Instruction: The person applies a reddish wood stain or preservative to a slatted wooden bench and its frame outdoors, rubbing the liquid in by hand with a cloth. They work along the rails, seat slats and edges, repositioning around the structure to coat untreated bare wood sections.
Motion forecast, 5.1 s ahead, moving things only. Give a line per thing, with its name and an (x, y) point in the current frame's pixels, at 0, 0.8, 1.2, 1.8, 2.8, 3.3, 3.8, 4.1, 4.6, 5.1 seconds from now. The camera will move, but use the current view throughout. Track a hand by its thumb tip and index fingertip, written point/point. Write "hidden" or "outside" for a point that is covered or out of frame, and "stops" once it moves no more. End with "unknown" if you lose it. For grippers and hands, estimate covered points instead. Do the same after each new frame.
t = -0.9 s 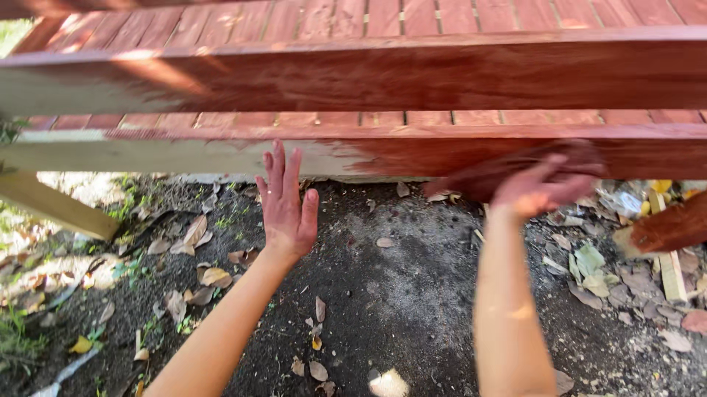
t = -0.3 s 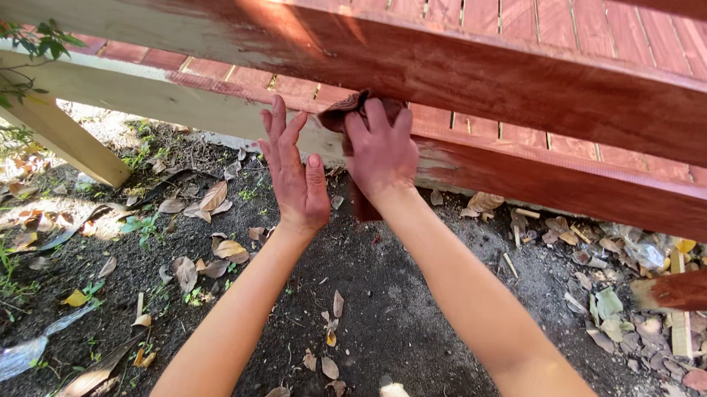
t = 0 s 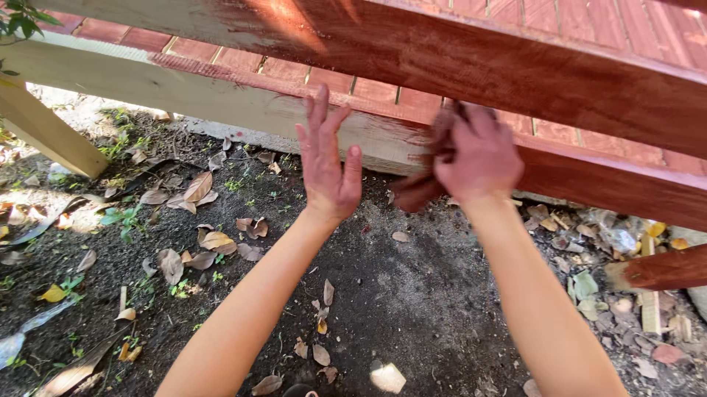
reddish-brown stained cloth: (439, 154) (365, 101) (382, 150) (413, 167) (469, 137) (270, 85) (479, 172) (390, 125) (319, 109) (456, 144)
left hand: (356, 143)/(345, 106) (365, 142)/(347, 103) (366, 157)/(349, 121) (387, 171)/(378, 152) (302, 147)/(260, 114) (244, 133)/(202, 101) (307, 150)/(290, 120) (291, 151)/(280, 126) (248, 146)/(228, 123) (276, 143)/(269, 123)
right hand: (448, 157)/(454, 121) (369, 122)/(368, 103) (386, 141)/(375, 111) (471, 142)/(469, 148) (432, 146)/(434, 141) (275, 131)/(258, 110) (494, 194)/(467, 190) (385, 148)/(380, 139) (320, 141)/(317, 134) (444, 164)/(439, 153)

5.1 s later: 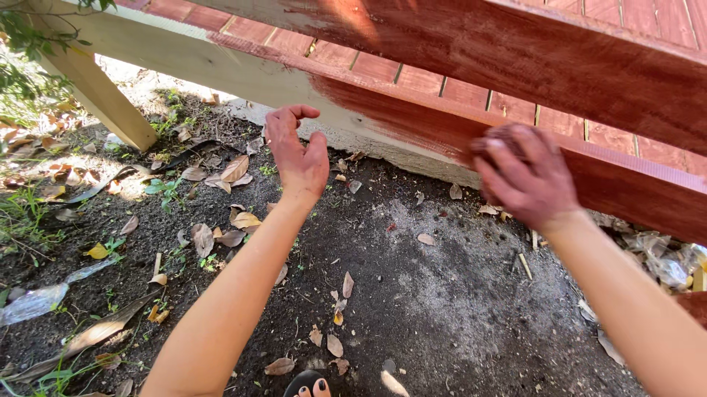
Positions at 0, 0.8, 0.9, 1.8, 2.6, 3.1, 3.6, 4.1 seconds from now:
reddish-brown stained cloth: (499, 152) (494, 184) (529, 188) (420, 169) (408, 168) (429, 177) (408, 186) (291, 128)
left hand: (315, 136)/(311, 115) (315, 142)/(310, 123) (318, 138)/(312, 119) (311, 146)/(308, 130) (310, 158)/(307, 141) (339, 180)/(338, 163) (368, 160)/(434, 172) (313, 119)/(267, 116)
right hand: (483, 172)/(480, 160) (496, 210)/(483, 203) (524, 217)/(508, 206) (428, 194)/(418, 185) (418, 189)/(405, 184) (420, 201)/(423, 191) (399, 213)/(402, 176) (386, 134)/(384, 96)

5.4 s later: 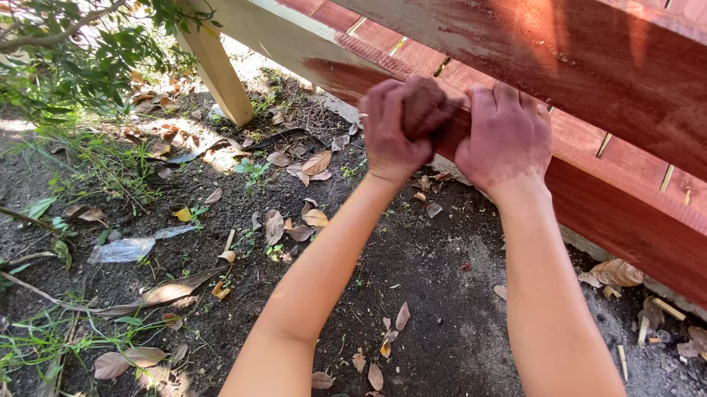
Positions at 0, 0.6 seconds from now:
reddish-brown stained cloth: (425, 107) (442, 118)
left hand: (417, 128)/(407, 86) (435, 129)/(426, 90)

